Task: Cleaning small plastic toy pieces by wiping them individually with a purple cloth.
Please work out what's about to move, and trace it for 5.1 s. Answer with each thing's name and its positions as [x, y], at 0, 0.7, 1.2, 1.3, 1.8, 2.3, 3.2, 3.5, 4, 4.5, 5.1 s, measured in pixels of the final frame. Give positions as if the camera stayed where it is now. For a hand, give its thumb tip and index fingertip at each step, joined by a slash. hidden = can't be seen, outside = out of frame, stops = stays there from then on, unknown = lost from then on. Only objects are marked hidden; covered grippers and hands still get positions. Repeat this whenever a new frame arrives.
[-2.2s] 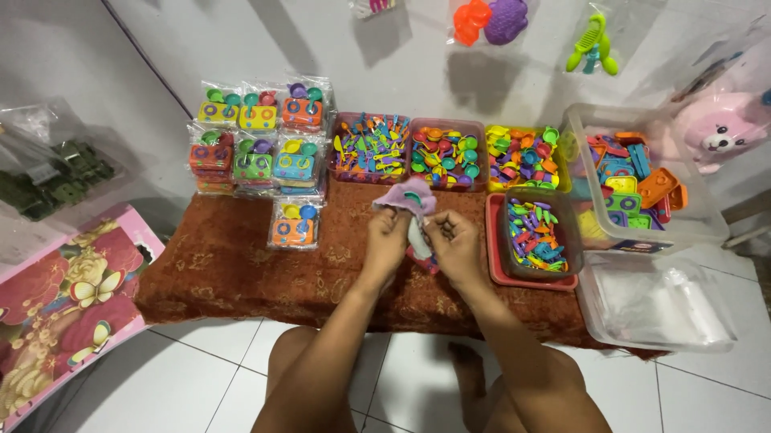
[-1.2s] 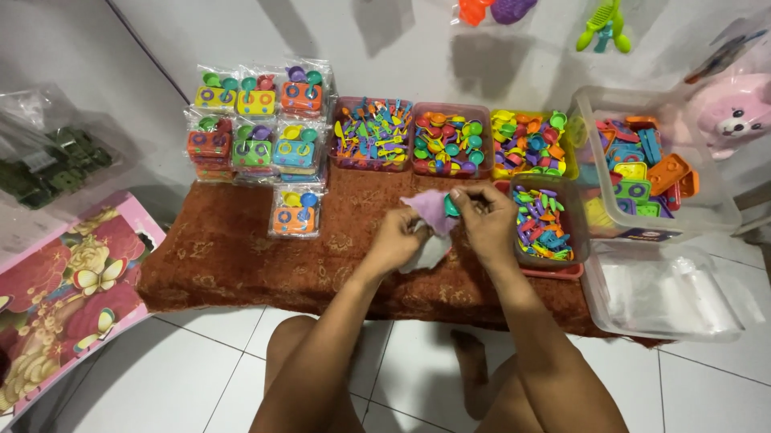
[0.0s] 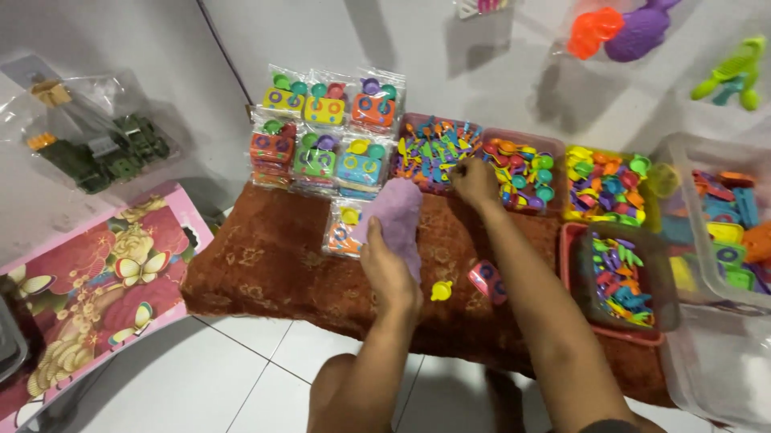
purple cloth with white backing: [396, 221] [395, 222] [435, 233] [412, 233] [395, 207] [415, 207] [499, 294] [497, 283] [515, 264] [536, 264] [531, 261]
yellow joined toy utensil set: hidden [475, 152] [502, 191] [495, 196] [437, 144] [416, 210] [494, 290] [491, 278] [519, 276] [533, 280] [523, 294]
left hand: [376, 208]/[388, 214] [369, 211]/[381, 217] [413, 209]/[417, 203] [389, 216]/[395, 210] [360, 187]/[371, 190] [407, 199]/[401, 195] [496, 284]/[487, 278] [494, 284]/[488, 283] [443, 246]/[491, 240] [537, 243]/[529, 234] [533, 252]/[524, 245]
right hand: [456, 176]/[457, 174] [497, 152]/[493, 154] [513, 207]/[517, 208] [510, 202]/[512, 202] [456, 152]/[457, 155] [465, 216]/[463, 214] [540, 299]/[535, 294] [537, 298]/[546, 290] [549, 259]/[557, 257] [557, 250]/[556, 243] [545, 262]/[553, 261]

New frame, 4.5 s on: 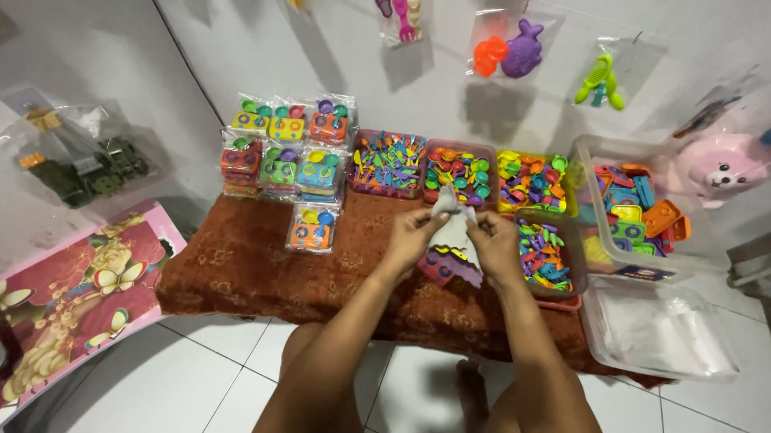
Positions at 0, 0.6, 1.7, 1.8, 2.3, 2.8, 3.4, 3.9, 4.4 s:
purple cloth with white backing: [452, 237] [449, 236] [449, 227] [451, 228] [452, 224] [454, 229] [455, 220] [451, 226] [455, 230]
left hand: [448, 218]/[444, 214] [448, 227]/[442, 224] [447, 231]/[438, 223] [448, 231]/[440, 224] [448, 228]/[443, 223] [446, 222]/[443, 227] [453, 230]/[442, 223] [451, 232]/[440, 220] [457, 240]/[448, 228]

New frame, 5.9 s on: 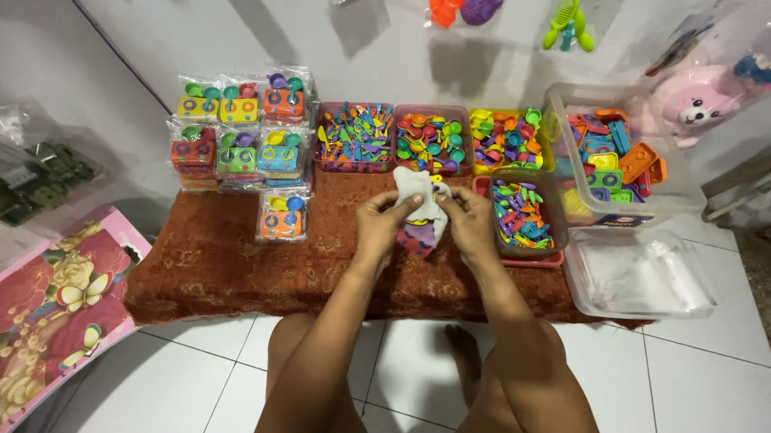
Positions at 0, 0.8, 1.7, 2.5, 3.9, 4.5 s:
purple cloth with white backing: [422, 207] [417, 210] [421, 220] [396, 191] [386, 206] [421, 228]
yellow joined toy utensil set: [426, 207] [417, 218] [423, 235] [448, 203] [439, 256] [439, 256]
left hand: [423, 202]/[413, 196] [411, 192]/[411, 191] [417, 199]/[417, 204] [342, 177]/[366, 181] [380, 194]/[380, 195] [401, 197]/[417, 199]
right hand: [437, 200]/[436, 194] [432, 207]/[427, 202] [428, 207]/[429, 201] [473, 189]/[473, 187] [529, 213]/[526, 209] [442, 205]/[447, 194]

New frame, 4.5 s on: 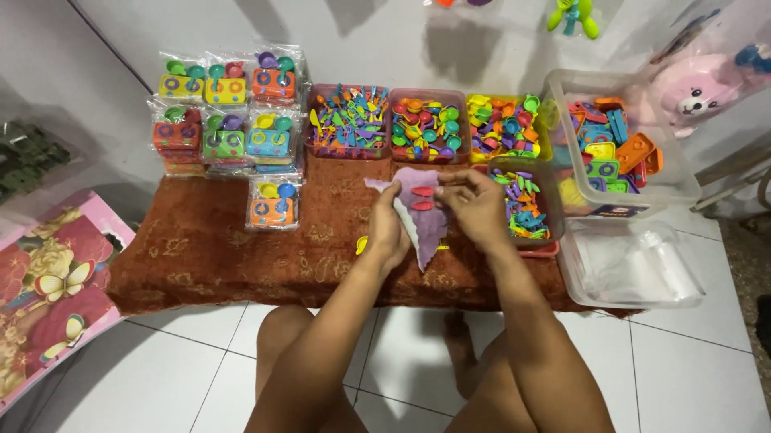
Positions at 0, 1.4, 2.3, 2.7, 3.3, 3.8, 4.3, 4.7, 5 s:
purple cloth with white backing: [417, 212] [411, 205] [411, 211] [408, 207] [399, 204] [397, 201] [405, 204] [402, 202] [399, 199]
red joined pair of toy pieces: [423, 198] [422, 194] [413, 194] [410, 206] stops
left hand: [398, 179]/[414, 182] [402, 178]/[413, 186] [396, 182]/[407, 187] [404, 189]/[410, 196] [386, 178]/[401, 187] [385, 178]/[404, 181] [388, 182]/[405, 184] [394, 178]/[407, 204] [396, 177]/[405, 186]
right hand: [440, 188]/[446, 177] [428, 198]/[419, 194] [428, 188]/[437, 173] [417, 205]/[413, 196] [413, 209]/[403, 197] [408, 216]/[398, 202] [414, 208]/[405, 198] [416, 208]/[402, 199] [414, 213]/[400, 209]

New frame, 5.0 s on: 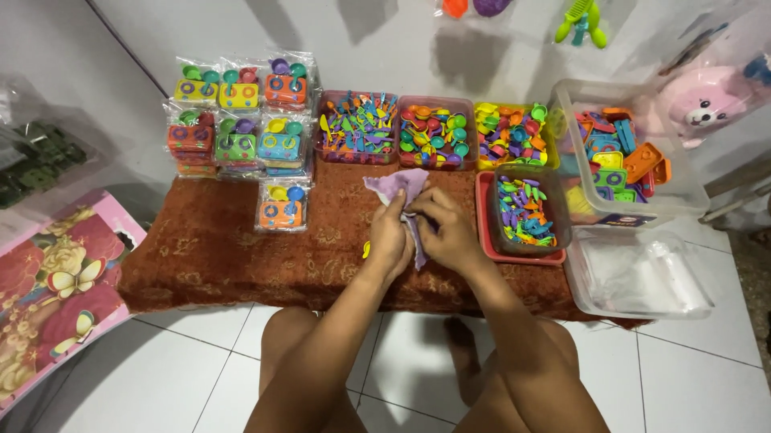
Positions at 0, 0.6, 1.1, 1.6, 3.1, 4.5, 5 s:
purple cloth with white backing: [406, 203] [409, 208] [409, 209] [413, 214] [411, 208] [389, 191] [403, 199]
red joined pair of toy pieces: [412, 208] [413, 208] [414, 210] [417, 214] hidden [447, 253] [447, 253]
left hand: [404, 182]/[412, 191] [402, 192]/[411, 198] [402, 193]/[412, 199] [405, 195]/[418, 205] [401, 195]/[409, 201] [376, 190]/[375, 175] [385, 194]/[390, 183]
right hand: [421, 217]/[408, 213] [425, 212]/[412, 204] [428, 211]/[413, 204] [429, 211]/[418, 206] [420, 211]/[417, 206] [549, 206]/[548, 204] [512, 230]/[510, 228]

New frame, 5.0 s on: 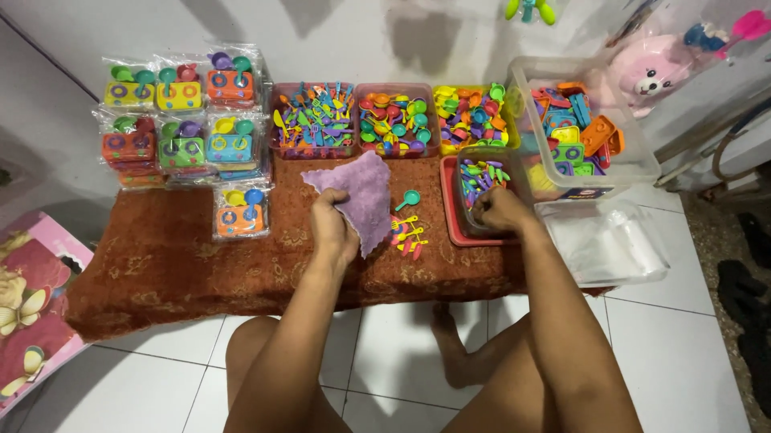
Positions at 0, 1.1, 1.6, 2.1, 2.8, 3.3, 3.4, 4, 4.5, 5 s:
purple cloth with white backing: [363, 197] [365, 200] [368, 200] [370, 203] [392, 218] [390, 218] [390, 216] stops
yellow joined pair of toy pieces: hidden hidden [488, 186] [486, 176] [398, 205] [389, 213] [392, 211] [384, 217] [397, 205] [384, 222]
left hand: [343, 194]/[348, 181] [348, 196]/[352, 185] [349, 191]/[355, 184] [347, 186]/[357, 182] [369, 193]/[390, 190] [368, 197]/[386, 195] [369, 194]/[387, 193] [366, 196]/[383, 195] [368, 188]/[388, 187] [366, 194]/[385, 192]
right hand: [476, 218]/[475, 216] [472, 211]/[469, 202] [494, 185]/[492, 181] [496, 172]/[493, 172] [411, 204]/[413, 194] [400, 217]/[390, 215] [400, 218]/[391, 216] [399, 218]/[388, 217] [405, 212]/[395, 214] [401, 220]/[390, 223]

